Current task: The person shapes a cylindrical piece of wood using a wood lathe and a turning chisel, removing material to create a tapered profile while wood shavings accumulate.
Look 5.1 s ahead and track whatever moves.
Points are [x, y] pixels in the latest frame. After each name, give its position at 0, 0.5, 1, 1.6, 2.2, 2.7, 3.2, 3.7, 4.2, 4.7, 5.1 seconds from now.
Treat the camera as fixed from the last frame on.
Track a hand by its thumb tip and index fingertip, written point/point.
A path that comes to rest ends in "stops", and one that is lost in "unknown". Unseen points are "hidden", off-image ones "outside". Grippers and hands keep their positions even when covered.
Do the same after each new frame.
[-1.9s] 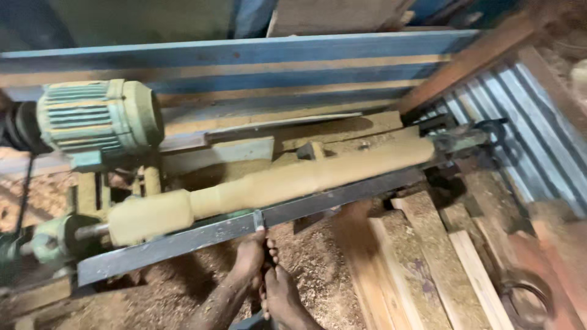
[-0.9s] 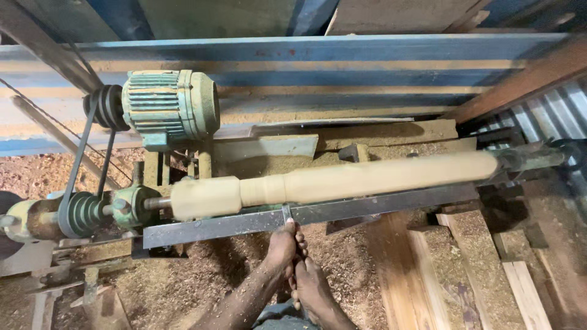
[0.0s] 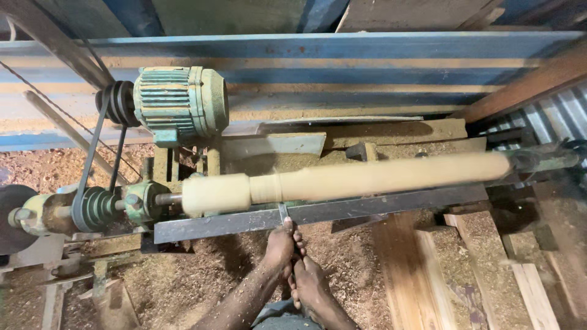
turning chisel with dark handle: [294, 254] [302, 257] [308, 253] [305, 252] [300, 250] [299, 251] [299, 252] [297, 252] [296, 252] [297, 254] [306, 256]
left hand: [287, 219]/[295, 232] [301, 226]/[308, 232] [306, 218]/[313, 228] [300, 217]/[309, 229] [295, 217]/[303, 230] [294, 217]/[302, 231] [292, 218]/[300, 230] [291, 217]/[297, 233] [287, 217]/[296, 231] [286, 218]/[294, 230] [306, 223]/[313, 231]
right hand: [297, 259]/[289, 270] [307, 265]/[298, 275] [310, 261]/[301, 272] [307, 259]/[301, 270] [303, 256]/[296, 270] [303, 258]/[295, 269] [302, 260]/[294, 271] [299, 259]/[291, 272] [298, 261]/[290, 272] [300, 258]/[294, 270] [306, 263]/[297, 273]

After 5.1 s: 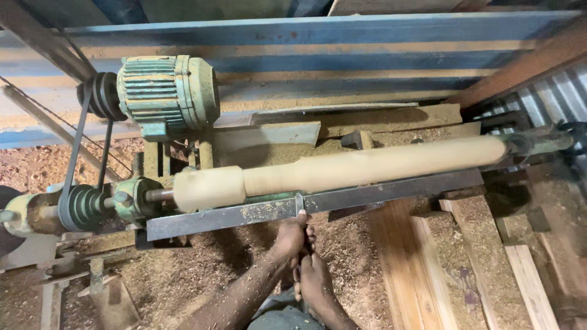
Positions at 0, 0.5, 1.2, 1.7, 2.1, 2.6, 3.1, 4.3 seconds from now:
turning chisel with dark handle: [305, 248] [300, 246] [349, 244] [340, 239] [331, 244] [344, 251] [344, 248] [322, 246]
left hand: [303, 215]/[311, 223] [293, 208]/[302, 220] [344, 204]/[352, 215] [328, 205]/[339, 212] [323, 209]/[333, 216] [339, 214]/[350, 222] [339, 212]/[350, 217] [314, 212]/[323, 223]
right hand: [304, 254]/[296, 265] [301, 249]/[292, 262] [352, 247]/[343, 255] [343, 245]/[337, 255] [333, 246]/[328, 259] [347, 256]/[337, 259] [346, 252]/[338, 259] [327, 253]/[320, 262]

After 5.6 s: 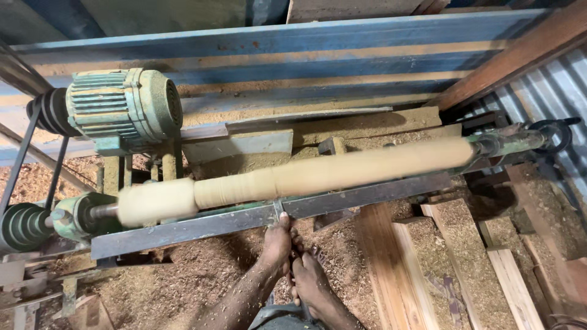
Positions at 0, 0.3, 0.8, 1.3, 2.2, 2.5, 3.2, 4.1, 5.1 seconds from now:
turning chisel with dark handle: [293, 252] [289, 253] [286, 255] [304, 253] [294, 253] [292, 253] [299, 254] [307, 252] [295, 254]
left hand: [284, 216]/[294, 226] [279, 215]/[289, 227] [272, 216]/[282, 231] [305, 214]/[308, 228] [286, 213]/[295, 228] [284, 216]/[292, 227] [289, 216]/[297, 224] [304, 210]/[309, 224] [288, 213]/[294, 229]
right hand: [297, 259]/[289, 268] [292, 260]/[285, 271] [288, 260]/[283, 271] [305, 254]/[298, 266] [297, 257]/[291, 268] [293, 255]/[290, 267] [304, 256]/[298, 270] [309, 256]/[303, 266] [297, 256]/[292, 269]

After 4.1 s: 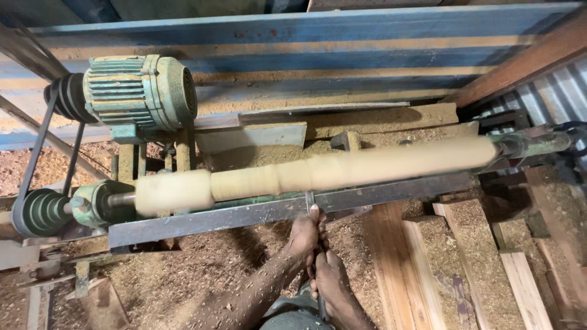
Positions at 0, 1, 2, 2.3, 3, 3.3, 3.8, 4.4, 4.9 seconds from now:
turning chisel with dark handle: [317, 248] [306, 250] [287, 253] [273, 293] [317, 305] [319, 310] [329, 311] [309, 287] [314, 262]
black tailstock handwheel: [575, 139] [575, 139] [575, 139] [575, 139] [435, 138] [446, 161] [463, 177] outside outside
left hand: [316, 206]/[321, 221] [299, 209]/[306, 225] [267, 223]/[279, 226] [252, 263]/[264, 262] [329, 291]/[332, 296] [335, 299]/[337, 304] [334, 294]/[336, 301] [316, 259]/[323, 269] [311, 230]/[326, 233]
right hand: [319, 252]/[313, 262] [308, 252]/[302, 265] [289, 251]/[287, 262] [294, 270]/[293, 277] [428, 124]/[438, 114] [430, 155]/[429, 153] [446, 163]/[450, 158] [339, 275]/[328, 279] [320, 274]/[311, 274]

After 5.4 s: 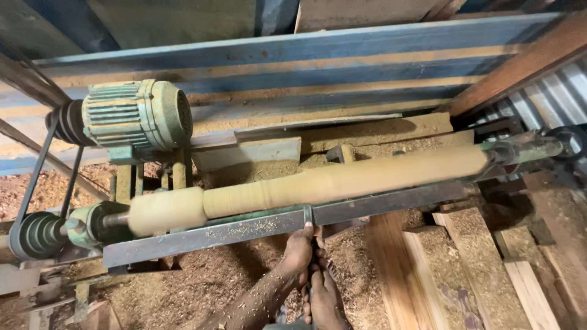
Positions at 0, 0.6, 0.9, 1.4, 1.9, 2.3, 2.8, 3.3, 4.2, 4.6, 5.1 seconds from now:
turning chisel with dark handle: [312, 258] [308, 257] [306, 257] [301, 257] [302, 259] [299, 259] [305, 262] [289, 263] [305, 267] [304, 262] [310, 261]
left hand: [309, 224]/[320, 237] [301, 224]/[312, 240] [299, 225]/[309, 237] [294, 225]/[304, 235] [292, 227]/[303, 236] [285, 227]/[298, 234] [286, 224]/[301, 232] [274, 223]/[289, 233] [297, 227]/[310, 232] [306, 219]/[318, 231] [304, 220]/[317, 233]
right hand: [319, 268]/[308, 265] [313, 265]/[302, 277] [312, 266]/[301, 279] [307, 264]/[296, 280] [307, 269]/[299, 282] [309, 267]/[301, 280] [310, 263]/[302, 280] [294, 265]/[283, 277] [313, 273]/[302, 276] [306, 264]/[298, 274] [312, 264]/[305, 273]

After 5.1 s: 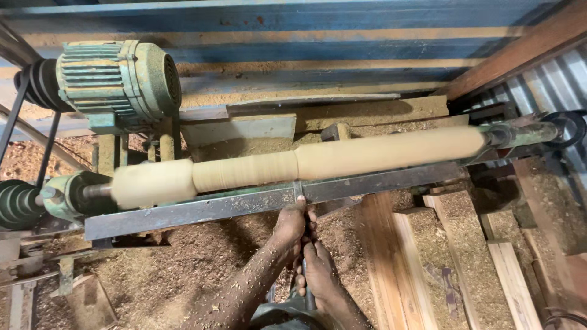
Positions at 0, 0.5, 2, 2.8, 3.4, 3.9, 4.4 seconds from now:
turning chisel with dark handle: [305, 239] [327, 233] [317, 236] [312, 234] [276, 240] [300, 239] [278, 242]
left hand: [300, 200]/[312, 212] [302, 195]/[320, 207] [297, 196]/[313, 207] [293, 195]/[307, 203] [280, 198]/[289, 213] [280, 197]/[296, 206] [275, 198]/[285, 212]
right hand: [308, 243]/[300, 251] [330, 229]/[322, 241] [320, 232]/[311, 233] [313, 231]/[306, 239] [277, 242]/[271, 245] [303, 237]/[295, 247] [279, 244]/[273, 249]

